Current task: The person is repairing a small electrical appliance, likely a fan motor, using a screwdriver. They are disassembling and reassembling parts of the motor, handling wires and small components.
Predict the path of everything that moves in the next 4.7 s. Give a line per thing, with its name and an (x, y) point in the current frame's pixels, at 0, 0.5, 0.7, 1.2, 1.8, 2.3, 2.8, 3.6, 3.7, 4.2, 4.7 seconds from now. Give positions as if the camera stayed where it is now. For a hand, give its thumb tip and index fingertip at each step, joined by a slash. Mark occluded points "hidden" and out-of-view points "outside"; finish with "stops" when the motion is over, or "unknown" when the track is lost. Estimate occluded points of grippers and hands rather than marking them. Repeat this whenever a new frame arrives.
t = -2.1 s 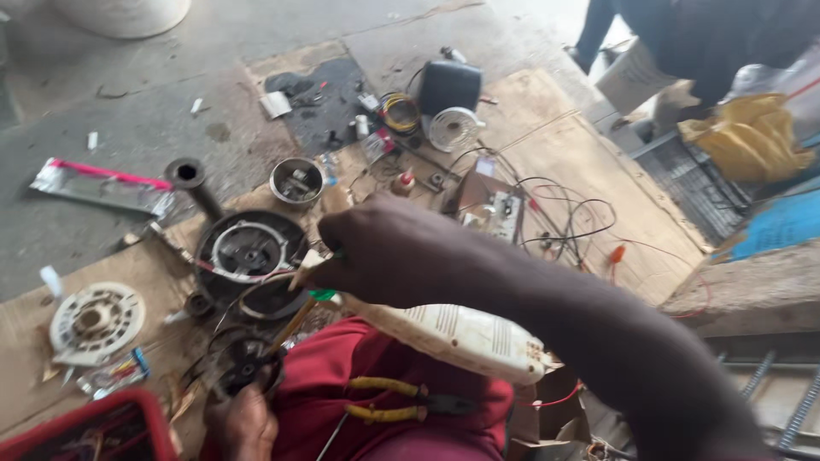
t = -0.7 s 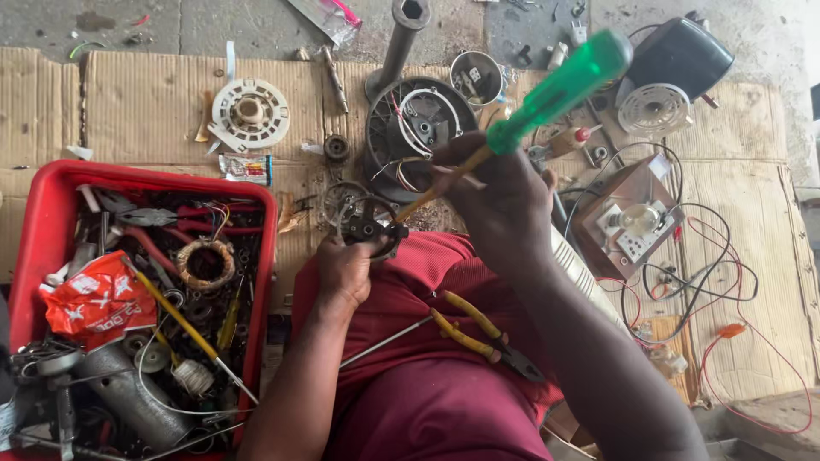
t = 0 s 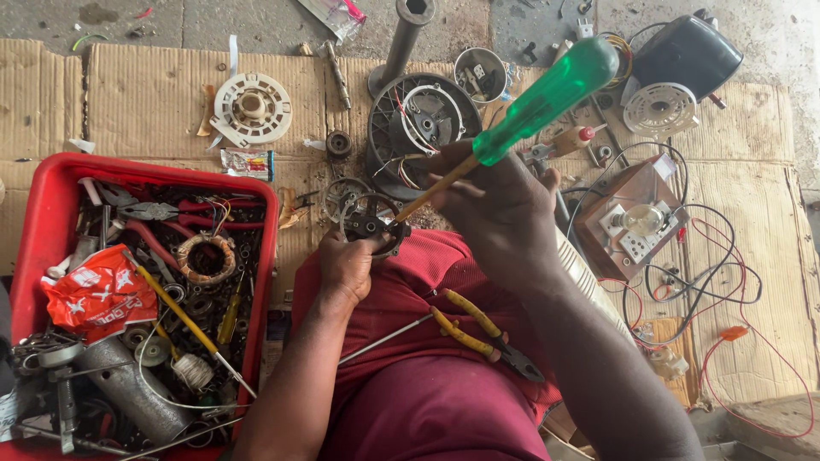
green-handled screwdriver: (487, 150) (488, 168) (498, 175) (536, 162) (467, 164) (431, 179) (433, 156) (424, 131) (432, 148) (471, 113) (482, 351)
left hand: (387, 233)/(376, 216) (385, 233)/(377, 219) (386, 234)/(378, 215) (380, 229)/(367, 207) (384, 228)/(372, 211) (386, 230)/(374, 213) (391, 234)/(376, 212) (389, 233)/(376, 210) (390, 232)/(376, 209) (389, 231)/(376, 210) (332, 202)/(375, 202)
right hand: (440, 200)/(451, 158) (443, 200)/(442, 178) (438, 194)/(461, 170) (473, 187)/(483, 165) (414, 189)/(414, 174) (398, 203)/(399, 182) (404, 192)/(409, 150) (389, 191)/(395, 141) (385, 191)/(389, 152) (428, 167)/(428, 131) (502, 363)/(497, 357)

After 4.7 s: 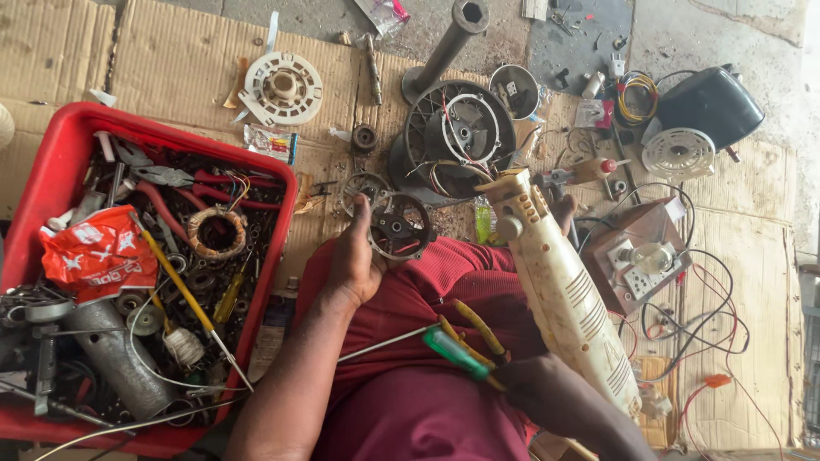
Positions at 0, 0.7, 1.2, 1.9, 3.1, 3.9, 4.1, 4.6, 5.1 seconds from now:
round spoked metal motor end cover: (400, 227) (396, 224) (402, 227) (403, 231) (327, 153) (335, 156) stops
small black retainer plate: (398, 229) (394, 226) hidden hidden hidden (400, 242) (372, 256) hidden hidden
left hand: (356, 197)/(397, 203) (362, 196)/(394, 201) (377, 205)/(398, 209) (388, 216)/(398, 220) (313, 149)/(317, 152) (378, 212)/(403, 222) (360, 237)/(372, 231) (343, 258)/(346, 246) (362, 258)/(367, 254)
right hand: (503, 390)/(498, 383) (419, 236)/(422, 209) (422, 234)/(423, 227) (402, 234)/(401, 223) (549, 189)/(545, 171) (477, 237)/(468, 221) (612, 180)/(607, 172) (546, 208)/(546, 203) (623, 208)/(616, 204)

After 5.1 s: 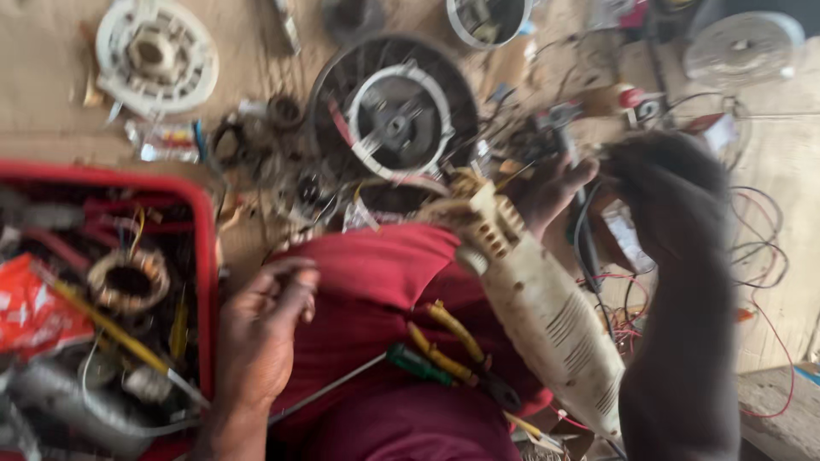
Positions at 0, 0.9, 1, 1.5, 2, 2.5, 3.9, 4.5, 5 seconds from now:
green-handled screwdriver: (451, 380) (428, 378) (446, 369) outside outside outside outside hidden outside
small black retainer plate: hidden (304, 340) (284, 322) hidden hidden hidden hidden hidden hidden
left hand: (307, 277)/(314, 269) (335, 332)/(331, 320) (330, 307)/(319, 284) (405, 72)/(395, 63) (404, 80)/(396, 76) (403, 76)/(396, 81) (412, 70)/(403, 62) (399, 71)/(388, 57) (411, 67)/(404, 45)
right hand: (638, 167)/(628, 161) (406, 389)/(401, 362) (442, 376)/(441, 350) outside/(809, 213) unknown

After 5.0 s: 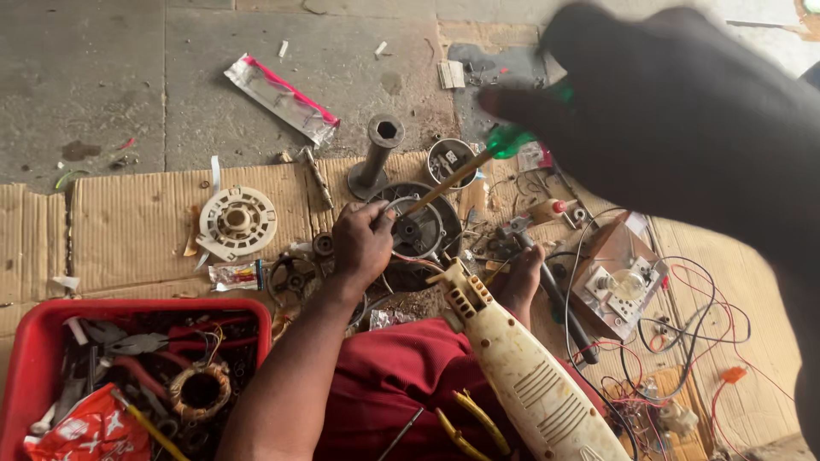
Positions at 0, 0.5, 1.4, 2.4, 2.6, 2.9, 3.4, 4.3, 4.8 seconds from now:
green-handled screwdriver: (500, 145) (482, 143) (495, 105) (516, 116) (498, 121) (478, 126) (479, 121) (505, 100) (478, 102)
right hand: (526, 152)/(499, 130) (509, 114)/(565, 118) (448, 92)/(486, 75) (570, 13)/outside outside/(467, 78) (453, 112)/(495, 117) (445, 109)/(456, 104) (470, 80)/(505, 40) (439, 140)/(447, 103)

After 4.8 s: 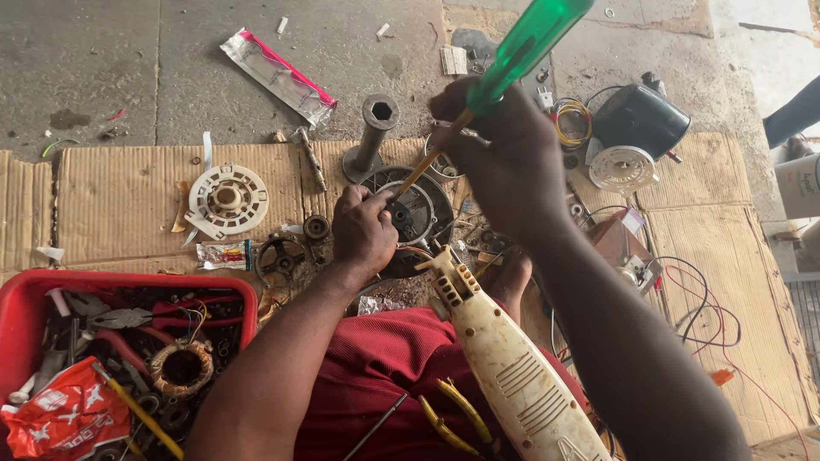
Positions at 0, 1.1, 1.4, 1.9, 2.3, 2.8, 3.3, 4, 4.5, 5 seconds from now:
green-handled screwdriver: (479, 102) (463, 107) (547, 107) (520, 145) (512, 151) (513, 149) (518, 146) (487, 159) (487, 145) (488, 153)
left hand: (386, 214)/(387, 195) (389, 211)/(387, 195) (393, 207)/(388, 198) (400, 203)/(388, 201) (395, 196)/(386, 199) (391, 193)/(382, 200) (325, 197)/(330, 196) (334, 223)/(336, 215) (349, 228)/(348, 217) (349, 213)/(348, 202)
right hand: (437, 140)/(447, 101) (441, 146)/(440, 109) (486, 142)/(496, 118) (474, 177)/(476, 160) (469, 182)/(472, 164) (467, 182)/(476, 163) (467, 177)/(474, 141) (452, 192)/(457, 168) (457, 184)/(460, 154) (449, 181)/(456, 159)

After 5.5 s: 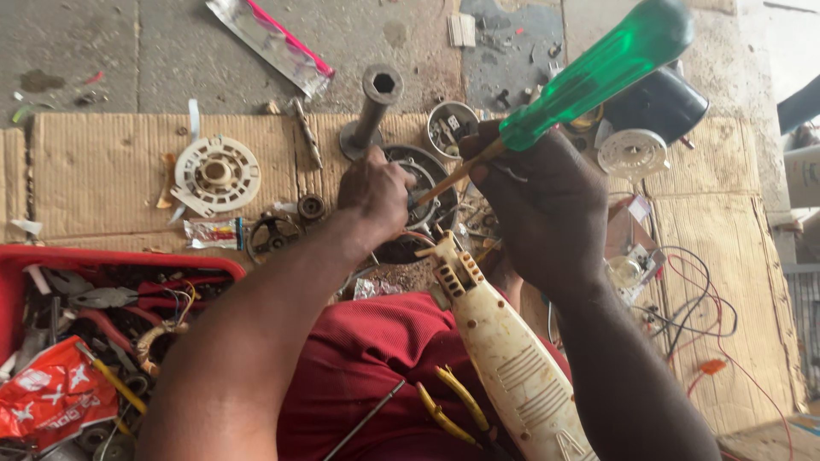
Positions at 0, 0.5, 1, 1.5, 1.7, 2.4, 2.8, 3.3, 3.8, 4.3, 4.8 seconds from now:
green-handled screwdriver: (512, 136) (512, 160) (518, 167) (642, 125) (739, 184) hidden hidden hidden hidden hidden hidden
small black retainer plate: (407, 199) (409, 197) (359, 161) (333, 267) (332, 267) (284, 286) (291, 289) (294, 287) (291, 304) (301, 303) (284, 292)
small brass bushing: hidden hidden (402, 197) (402, 197) (402, 197) (402, 197) (401, 193) (399, 181) (396, 168) (227, 260) (429, 170)
left hand: (394, 197)/(405, 182) (390, 180)/(399, 178) (359, 181)/(356, 170) (331, 260)/(330, 258) (327, 262)/(326, 262) (287, 299)/(294, 290) (293, 304)/(296, 296) (298, 301)/(303, 298) (300, 303)/(302, 301) (310, 302)/(308, 301) (288, 300)/(298, 297)
right hand: (476, 174)/(480, 145) (481, 192)/(489, 152) (480, 198)/(490, 164) (646, 170)/(653, 144) (687, 207)/(687, 182) (492, 202)/(490, 180) (398, 202)/(392, 181) (397, 203)/(396, 188) (392, 182)/(392, 155) (207, 271)/(207, 244) (417, 173)/(421, 153)

